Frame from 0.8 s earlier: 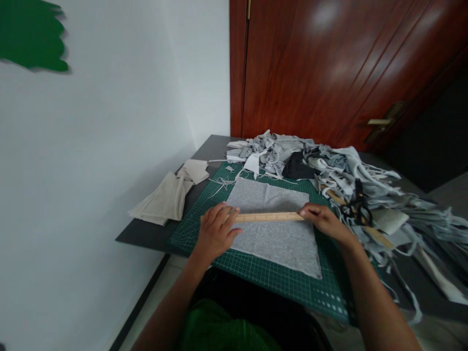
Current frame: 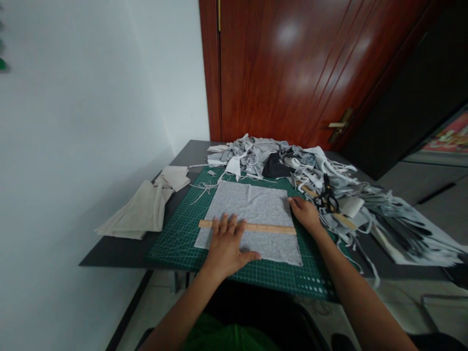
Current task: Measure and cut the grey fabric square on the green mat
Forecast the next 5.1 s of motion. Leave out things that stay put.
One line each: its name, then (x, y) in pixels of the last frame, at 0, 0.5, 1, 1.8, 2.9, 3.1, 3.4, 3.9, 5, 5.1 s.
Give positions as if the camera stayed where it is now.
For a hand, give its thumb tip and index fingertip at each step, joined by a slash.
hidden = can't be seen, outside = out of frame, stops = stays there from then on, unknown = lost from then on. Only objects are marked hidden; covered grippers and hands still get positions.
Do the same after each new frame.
tangle of thin fabric strips: (205, 188) (205, 188) (203, 181) (196, 178) stops
left hand: (261, 257)/(246, 222) (254, 252)/(244, 225) (229, 190)/(227, 182) (227, 200)/(225, 184) (225, 200)/(219, 183) (225, 201)/(219, 182) (224, 204)/(222, 182) (227, 204)/(226, 185) (265, 241)/(264, 220) (263, 241)/(262, 221)
right hand: (289, 199)/(288, 202) (291, 193)/(294, 195) (282, 194)/(281, 192) (281, 197)/(282, 195) (285, 197)/(288, 197) (285, 197)/(287, 197) (285, 196)/(288, 196) (287, 193)/(289, 197) (302, 213)/(299, 219) (300, 214)/(298, 219)

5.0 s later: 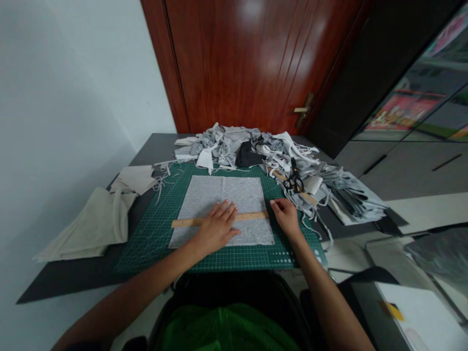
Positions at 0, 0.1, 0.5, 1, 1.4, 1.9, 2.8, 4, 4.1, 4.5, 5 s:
wooden ruler: (221, 219) (223, 220) (226, 220) (225, 226) (226, 232) (226, 238) (226, 238) (226, 239) (226, 239) (228, 240) (229, 242)
left hand: (241, 231)/(239, 211) (238, 232)/(236, 213) (237, 241)/(231, 219) (231, 238)/(229, 225) (231, 240)/(229, 229) (231, 241)/(229, 241) (231, 242)/(231, 241) (232, 240)/(232, 239) (232, 240)/(232, 239) (233, 241)/(232, 241) (235, 244)/(231, 243)
right hand: (272, 200)/(271, 205) (270, 201)/(270, 205) (263, 215)/(264, 211) (266, 228)/(266, 225) (268, 231)/(271, 233) (267, 228)/(264, 228) (268, 232)/(263, 226) (274, 233)/(269, 233) (275, 233)/(269, 233) (274, 234)/(270, 235) (273, 237)/(271, 233)

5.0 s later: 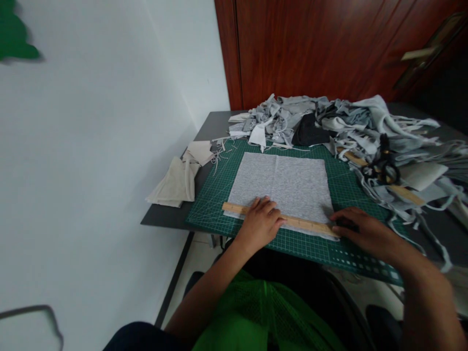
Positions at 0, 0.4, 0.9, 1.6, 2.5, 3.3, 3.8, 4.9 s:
left hand: (285, 222)/(280, 220) (285, 222)/(280, 220) (285, 223)/(280, 220) (283, 223)/(280, 220) (276, 213)/(279, 215) (279, 213)/(280, 214) (282, 218)/(279, 222) (283, 220)/(277, 223)
right hand: (333, 227)/(330, 222) (334, 227)/(330, 221) (334, 226)/(331, 221) (332, 224)/(328, 220) (296, 241)/(293, 240) (296, 241)/(287, 236) (315, 224)/(307, 221) (317, 227)/(316, 228)

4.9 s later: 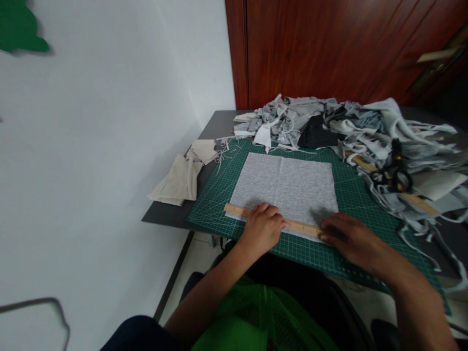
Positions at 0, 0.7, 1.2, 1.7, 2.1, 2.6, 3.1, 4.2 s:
pink tailor's chalk: hidden (385, 214) (334, 221) (296, 226) hidden hidden hidden hidden
left hand: (286, 224)/(280, 227) (283, 220)/(281, 223) (283, 220)/(282, 223) (282, 219)/(280, 226) (274, 216)/(280, 225) (270, 217)/(277, 226) (270, 218)/(273, 228) (274, 216)/(278, 226)
right hand: (323, 233)/(321, 235) (377, 212)/(369, 203) (333, 221)/(330, 223) (306, 228)/(289, 227) (301, 233)/(278, 222) (293, 235)/(273, 225) (280, 233)/(270, 228) (346, 251)/(329, 245)

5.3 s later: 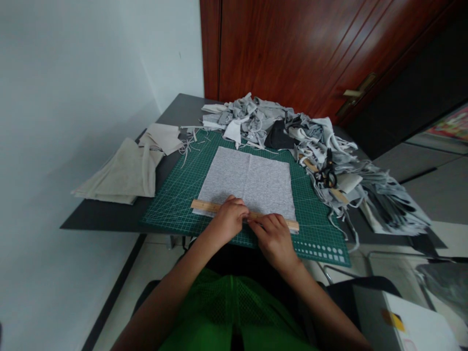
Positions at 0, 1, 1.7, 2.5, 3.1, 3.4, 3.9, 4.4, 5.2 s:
pink tailor's chalk: hidden (303, 231) (244, 214) hidden hidden hidden hidden hidden hidden
left hand: (241, 213)/(246, 223) (244, 213)/(248, 220) (245, 215)/(244, 220) (242, 219)/(249, 221) (243, 226)/(250, 225) (243, 228)/(246, 227) (225, 223)/(231, 223) (196, 218)/(207, 220) (191, 214)/(198, 216)
right hand: (256, 227)/(247, 225) (314, 242)/(301, 236) (252, 215)/(244, 215) (270, 228)/(249, 220) (273, 227)/(254, 225) (272, 228)/(253, 226) (274, 229)/(254, 225) stops

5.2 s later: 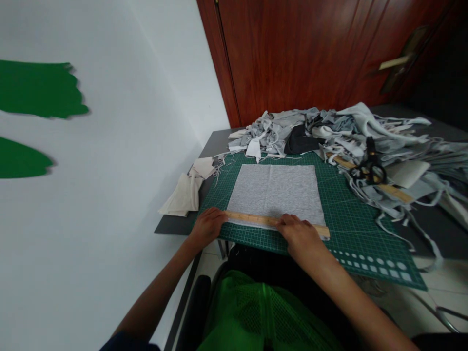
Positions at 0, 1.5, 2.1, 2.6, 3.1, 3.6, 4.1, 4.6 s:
wooden ruler: (271, 223) (271, 223) (270, 220) (271, 197) (272, 204) (335, 186) (342, 189) (342, 189)
grey fabric square: (276, 196) (276, 196) (276, 196) (276, 196) (276, 196) (266, 197) stops
pink tailor's chalk: hidden hidden hidden (271, 214) (276, 220) (309, 209) (338, 200) (338, 200)
left hand: (222, 220)/(228, 222) (215, 219)/(223, 219) (266, 214)/(271, 217) (265, 218)/(272, 212) (270, 220)/(268, 205) (282, 227)/(274, 219) (270, 213)/(259, 197) (258, 207)/(251, 196)
right hand: (296, 233)/(277, 229) (297, 235)/(277, 230) (290, 225)/(277, 219) (289, 216)/(286, 212) (268, 213)/(275, 223) (335, 196)/(337, 203) (357, 181)/(353, 183) (357, 172)/(356, 172)

